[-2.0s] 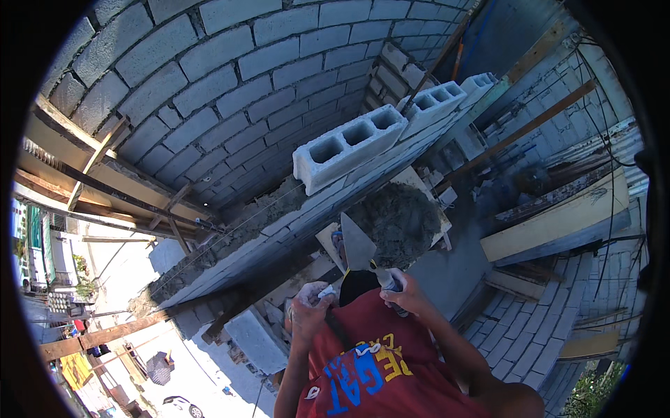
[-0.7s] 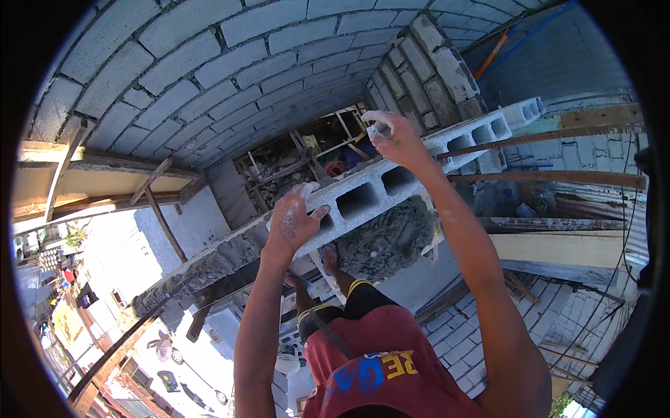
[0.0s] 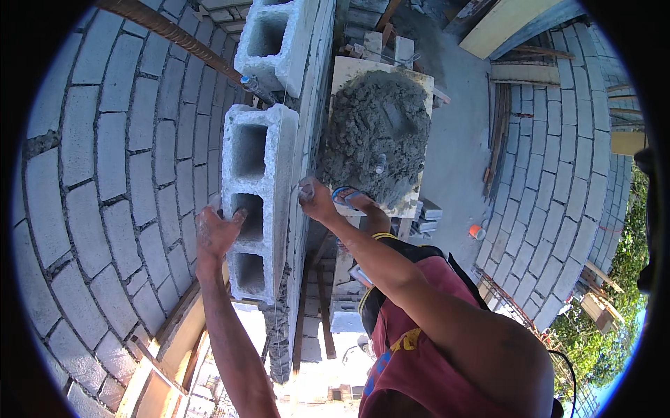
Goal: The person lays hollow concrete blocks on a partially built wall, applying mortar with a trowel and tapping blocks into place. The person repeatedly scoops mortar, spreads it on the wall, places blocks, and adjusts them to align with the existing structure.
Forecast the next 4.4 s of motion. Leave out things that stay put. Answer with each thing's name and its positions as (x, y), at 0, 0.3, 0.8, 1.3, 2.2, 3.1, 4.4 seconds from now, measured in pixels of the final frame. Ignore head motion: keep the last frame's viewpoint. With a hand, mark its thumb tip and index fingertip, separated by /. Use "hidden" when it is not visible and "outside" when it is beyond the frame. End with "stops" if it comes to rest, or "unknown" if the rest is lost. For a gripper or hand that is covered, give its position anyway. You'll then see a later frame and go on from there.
three-cell hollow concrete block: (258, 204) (247, 199) (254, 200) (261, 199) (261, 201) (244, 199) (249, 206)
right hand: (302, 197)/(303, 183) (305, 185)/(306, 174) (304, 148)/(309, 141) (311, 151)/(310, 142) (298, 178)/(298, 170) (293, 183)/(295, 178) (299, 180)/(298, 175)

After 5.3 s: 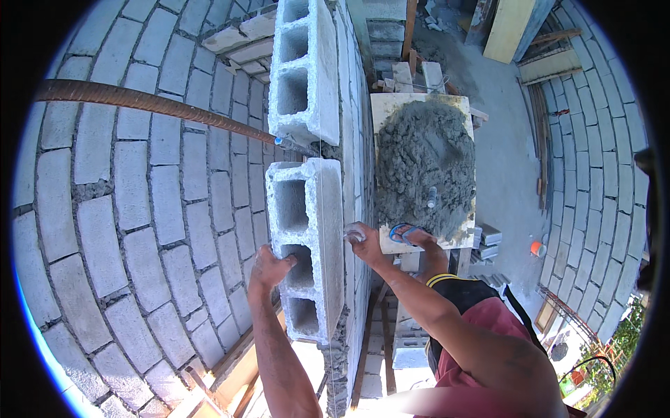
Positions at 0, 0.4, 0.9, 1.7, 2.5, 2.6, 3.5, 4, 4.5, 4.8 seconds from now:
three-cell hollow concrete block: (304, 251) (303, 248) (315, 245) (322, 240) (312, 264) (313, 259) (314, 255) (306, 270) (304, 264) (304, 264)
left hand: (291, 260)/(271, 251) (291, 260)/(271, 254) (300, 259)/(283, 252) (305, 252)/(282, 228) (327, 331)/(304, 340) (324, 324)/(299, 331) (317, 320)/(287, 321) (314, 368)/(296, 371) (435, 368)/(441, 369) (409, 377)/(420, 377)
right hand: (350, 236)/(345, 228) (352, 237)/(346, 232) (352, 234)/(349, 226) (351, 235)/(350, 220) (253, 191)/(237, 195) (253, 192)/(235, 199) (279, 198)/(260, 205) (267, 207)/(253, 210) outside (437, 102)/(435, 89)

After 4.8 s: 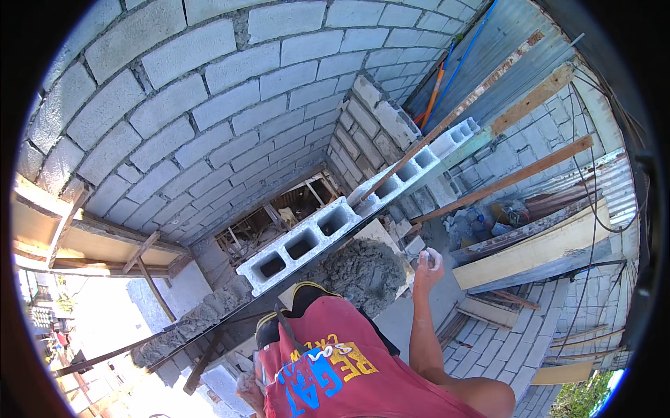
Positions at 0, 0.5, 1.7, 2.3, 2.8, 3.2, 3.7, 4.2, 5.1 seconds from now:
metal trowel with blue-grey handle: (348, 299) (348, 299) (348, 299) (348, 299) (348, 299) (348, 299) (348, 299) (338, 332) (331, 327)
three-cell hollow concrete block: (299, 246) (299, 246) (301, 248) (302, 248) (304, 247) (301, 245) (326, 240) stops
left hand: (250, 378)/(256, 386) (225, 301)/(219, 309) (256, 274)/(259, 255) (267, 268)/(268, 248) (318, 233)/(314, 214) (283, 248)/(286, 229) (287, 352)/(279, 349) (303, 339)/(303, 337) (302, 331)/(301, 335)
right hand: (426, 251)/(430, 248) (335, 336)/(343, 327) (307, 217)/(313, 204) (312, 213)/(317, 202) (382, 350)/(388, 352) (342, 330)/(342, 326) (348, 304)/(351, 310) (324, 340)/(323, 342) (327, 327)/(325, 330)

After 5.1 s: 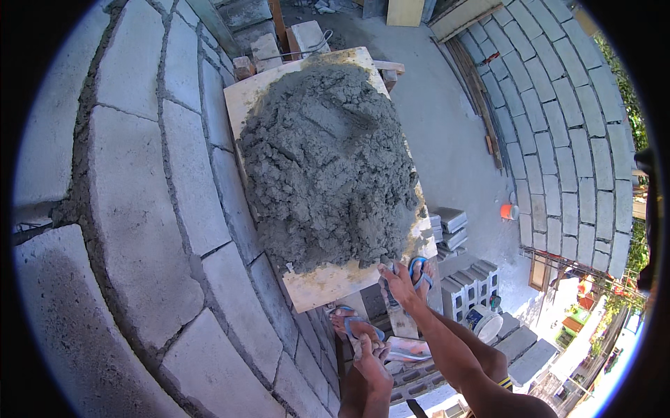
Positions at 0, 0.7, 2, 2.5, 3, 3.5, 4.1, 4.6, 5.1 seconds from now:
metal trowel with blue-grey handle: (385, 268) (367, 209) (389, 251) (378, 262) (369, 240) (468, 301) hidden hidden hidden
left hand: (363, 337)/(371, 339) (372, 339)/(375, 340) (383, 326)/(383, 325) (377, 334)/(376, 331) (364, 324)/(360, 321) outside unknown
right hand: (381, 269)/(386, 269) (371, 228)/(375, 243) (382, 268)/(394, 256) (371, 289)/(376, 292) (367, 259)/(369, 262) (482, 340)/(466, 330) unknown

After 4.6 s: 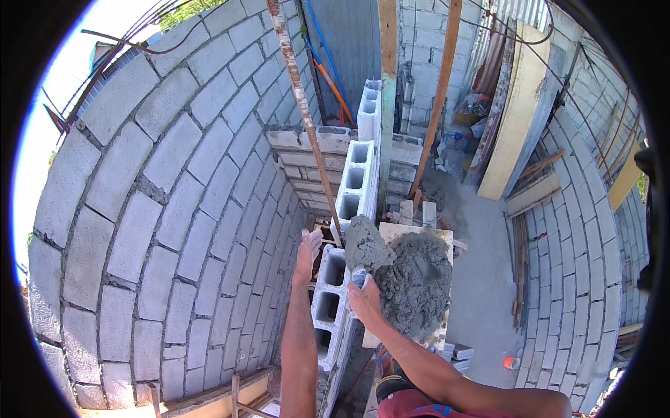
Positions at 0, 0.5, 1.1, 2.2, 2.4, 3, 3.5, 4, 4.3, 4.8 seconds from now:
metal trowel with blue-grey handle: (363, 253) (345, 242) (348, 241) (369, 236) (363, 249) (362, 252) (370, 235) (365, 229) (372, 225) (379, 240)
left hand: (303, 231)/(318, 232) (323, 210)/(329, 212) (327, 216)/(333, 218) (326, 233)/(328, 235) (324, 232)/(327, 234) (322, 217)/(328, 212) (329, 241)/(329, 239) (330, 237)/(333, 238) (324, 237)/(331, 236) (325, 241)/(330, 235)
right hand: (349, 285)/(356, 284) (325, 284)/(349, 267) (324, 280)/(350, 263) (368, 269)/(374, 259) (350, 281)/(361, 271) (347, 277)/(360, 267) (380, 269)/(376, 246) (388, 258)/(384, 244) (389, 256)/(388, 245) (399, 271)/(397, 259)

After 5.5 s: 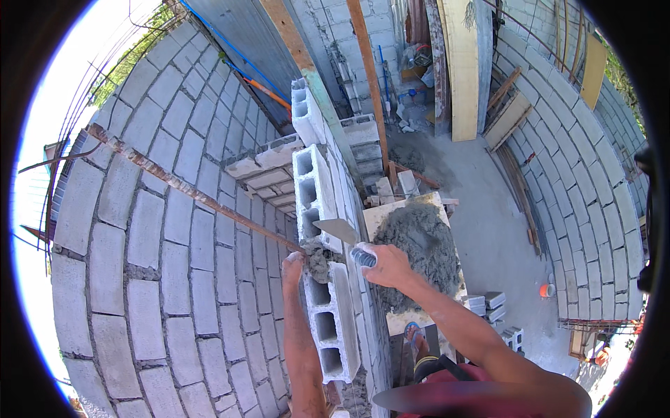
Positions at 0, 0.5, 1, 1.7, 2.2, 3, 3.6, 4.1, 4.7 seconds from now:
metal trowel with blue-grey handle: (342, 235) (341, 267) (357, 252) (424, 290) (441, 287) (431, 311) (439, 293) (432, 301) (442, 281)
left hand: (299, 258)/(301, 252) (306, 273)/(304, 263) (303, 267)/(305, 258) (302, 260)/(302, 257) (300, 337)/(294, 332) (435, 363)/(419, 360) (437, 360)/(423, 358) (435, 357)/(420, 356) (428, 325)/(424, 323)
right hand: (368, 273)/(362, 250) (378, 294)/(364, 279) (383, 293)/(379, 274) (431, 312)/(434, 316) (441, 298)/(449, 303) (431, 321)/(431, 324) (432, 308)/(435, 309) (434, 315)/(433, 319) (454, 293)/(455, 293)

